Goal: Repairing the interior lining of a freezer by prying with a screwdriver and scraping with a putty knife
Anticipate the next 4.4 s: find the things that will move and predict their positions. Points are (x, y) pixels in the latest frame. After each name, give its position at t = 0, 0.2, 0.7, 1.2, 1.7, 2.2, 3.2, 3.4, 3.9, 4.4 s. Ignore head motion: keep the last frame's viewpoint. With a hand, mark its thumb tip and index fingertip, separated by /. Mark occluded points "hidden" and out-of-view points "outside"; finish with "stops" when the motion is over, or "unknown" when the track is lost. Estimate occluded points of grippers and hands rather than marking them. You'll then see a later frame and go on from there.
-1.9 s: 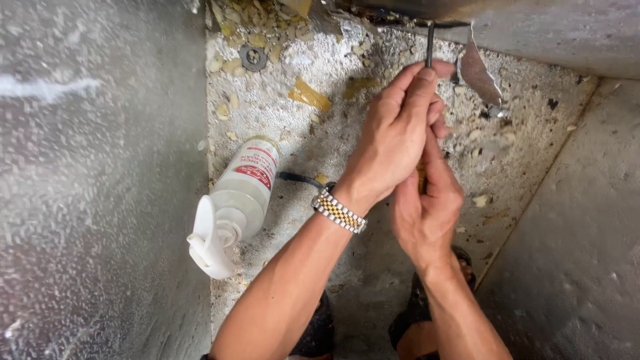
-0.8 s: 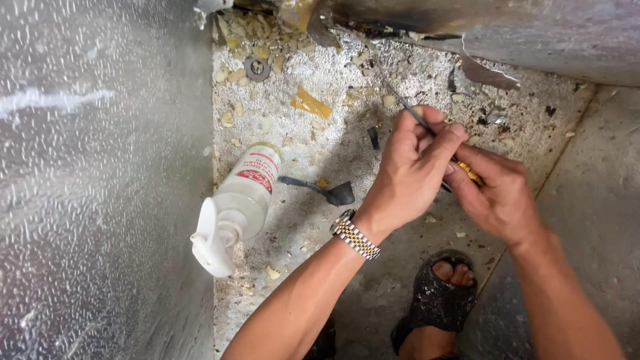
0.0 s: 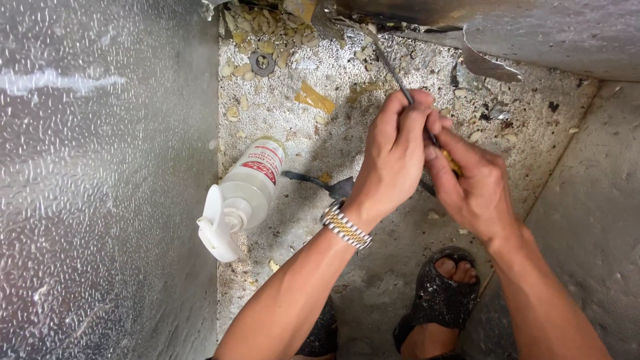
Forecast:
large yellow-handled screwdriver: (426, 126) (442, 129) (421, 122) (449, 125) (452, 108) (430, 134) (465, 126) (440, 119) (449, 135) (426, 135)
left hand: (420, 112)/(436, 110) (440, 114)/(458, 107) (416, 103)/(429, 101) (447, 101)/(466, 94) (443, 72)/(466, 71) (425, 107)/(446, 100) (456, 94)/(479, 80) (431, 79)/(448, 75) (448, 104)/(468, 100) (437, 85)/(458, 76)
right hand: (432, 152)/(426, 141) (442, 160)/(440, 132) (425, 145)/(426, 120) (448, 152)/(455, 117) (452, 125)/(461, 97) (433, 163)/(435, 134) (460, 152)/(473, 109) (440, 137)/(443, 104) (444, 164)/(451, 126) (410, 155)/(406, 113)

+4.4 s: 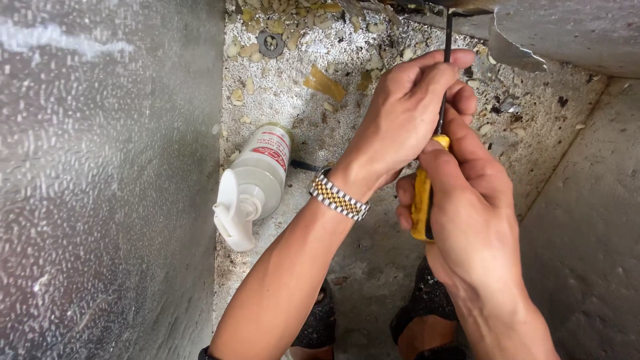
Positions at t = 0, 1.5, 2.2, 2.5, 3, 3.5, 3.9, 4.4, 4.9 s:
large yellow-handled screwdriver: (441, 122) (474, 107) (479, 121) (473, 77) (482, 123) (486, 119) (478, 94) (473, 127) (445, 131)
left hand: (456, 69)/(476, 61) (464, 59)/(483, 77) (471, 73)/(488, 55) (460, 32)/(482, 48) (471, 85)/(482, 62) (458, 81)/(481, 79) (469, 45)/(482, 41) (460, 99)/(477, 87) (448, 93)/(466, 87)
right hand: (426, 142)/(422, 99) (469, 125)/(469, 83) (479, 143)/(469, 99) (473, 93)/(454, 62) (490, 151)/(471, 124) (495, 144)/(476, 104) (481, 115)/(465, 78) (481, 160)/(463, 129) (442, 162)/(439, 126)

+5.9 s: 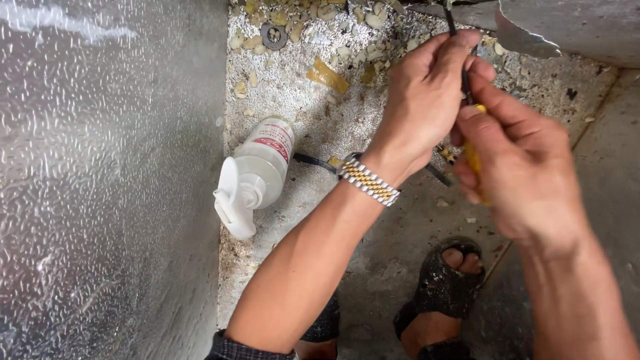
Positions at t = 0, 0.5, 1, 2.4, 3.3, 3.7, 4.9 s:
large yellow-handled screwdriver: (468, 94) (499, 75) (485, 84) (441, 98) (466, 106) (505, 124) (459, 132)
left hand: (461, 41)/(483, 40) (470, 35)/(489, 29) (464, 37)/(485, 40) (442, 50)/(458, 50) (449, 67)/(462, 88) (490, 86)/(511, 84) (460, 93)/(476, 97)
right hand: (462, 118)/(464, 69) (503, 98)/(489, 52) (480, 108)/(472, 64) (432, 127)/(450, 68) (481, 123)/(457, 81) (509, 156)/(484, 103) (458, 156)/(455, 99)

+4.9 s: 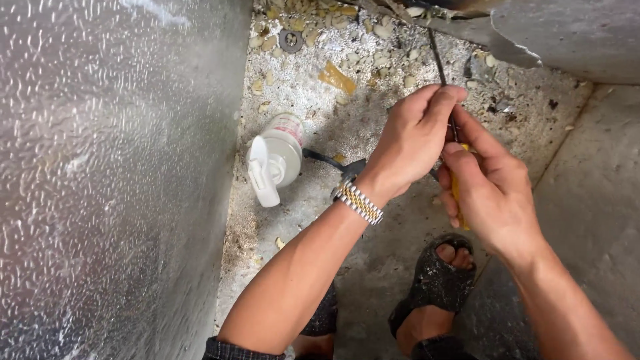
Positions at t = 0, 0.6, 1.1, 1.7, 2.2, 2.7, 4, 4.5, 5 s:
large yellow-handled screwdriver: (453, 128) (443, 104) (440, 112) (430, 112) (424, 106) (442, 101) (449, 122) (495, 102) (475, 76)
left hand: (455, 93)/(468, 99) (441, 74)/(458, 75) (448, 92)/(461, 98) (439, 89)/(454, 94) (434, 78)/(448, 85) (441, 74)/(458, 72) (451, 97)/(466, 99) (474, 65)/(500, 64) (456, 83)/(474, 68)
right hand: (453, 149)/(450, 99) (442, 128)/(448, 88) (432, 150)/(452, 106) (420, 147)/(441, 107) (410, 135)/(438, 99) (431, 123)/(436, 88) (451, 161)/(455, 109) (505, 157)/(516, 99) (475, 116)/(496, 64)

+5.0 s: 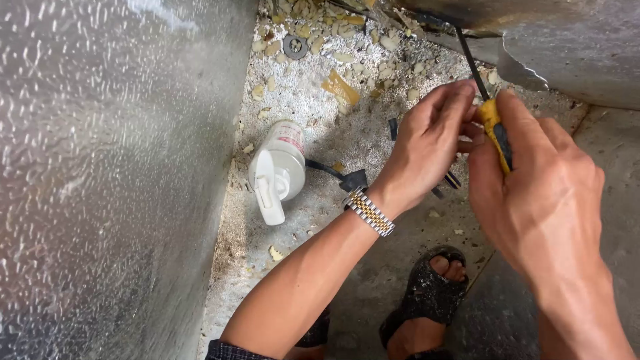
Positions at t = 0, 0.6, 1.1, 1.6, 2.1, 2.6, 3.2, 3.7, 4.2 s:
large yellow-handled screwdriver: (484, 96) (496, 97) (484, 128) (485, 126) (479, 126) (478, 127) (476, 122) (459, 131) (472, 127)
left hand: (464, 102)/(481, 86) (485, 113)/(497, 85) (480, 140)/(491, 114) (485, 135)/(494, 115) (481, 135)/(490, 116) (479, 135)/(487, 117) (476, 130)/(483, 108) (460, 142)/(470, 124) (473, 139)/(482, 119)
right hand: (486, 138)/(507, 87) (502, 145)/(520, 94) (487, 185)/(505, 131) (490, 185)/(508, 134) (481, 182)/(499, 135) (482, 181)/(496, 137) (477, 177)/(494, 130) (464, 188)/(477, 142) (476, 181)/(492, 140)

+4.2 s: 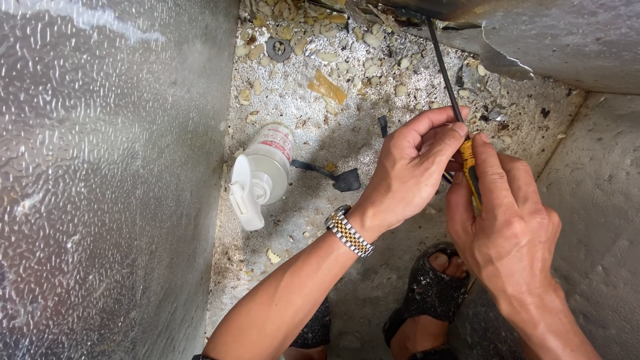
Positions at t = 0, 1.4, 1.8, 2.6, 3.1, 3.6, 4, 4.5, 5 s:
large yellow-handled screwdriver: (460, 122) (461, 125) (458, 123) (456, 126) (456, 124) (448, 131) (393, 145) (404, 128) (408, 120)
small black-and-yellow screwdriver: (446, 176) (446, 176) (446, 176) (446, 176) (446, 176) (446, 176) (446, 176) (446, 176) (436, 163)
left hand: (461, 135)/(470, 114) (462, 132)/(473, 121) (459, 132)/(470, 121) (456, 134)/(467, 122) (458, 136)/(469, 122) (459, 145)/(467, 127) (399, 162)/(409, 143) (407, 142)/(409, 126) (414, 133)/(416, 115)
right hand: (467, 177)/(480, 135) (469, 180)/(480, 139) (465, 179)/(477, 136) (463, 178)/(473, 141) (464, 179)/(475, 139) (453, 182)/(469, 146) (439, 125)/(437, 106) (443, 162)/(443, 153) (437, 179)/(444, 166)

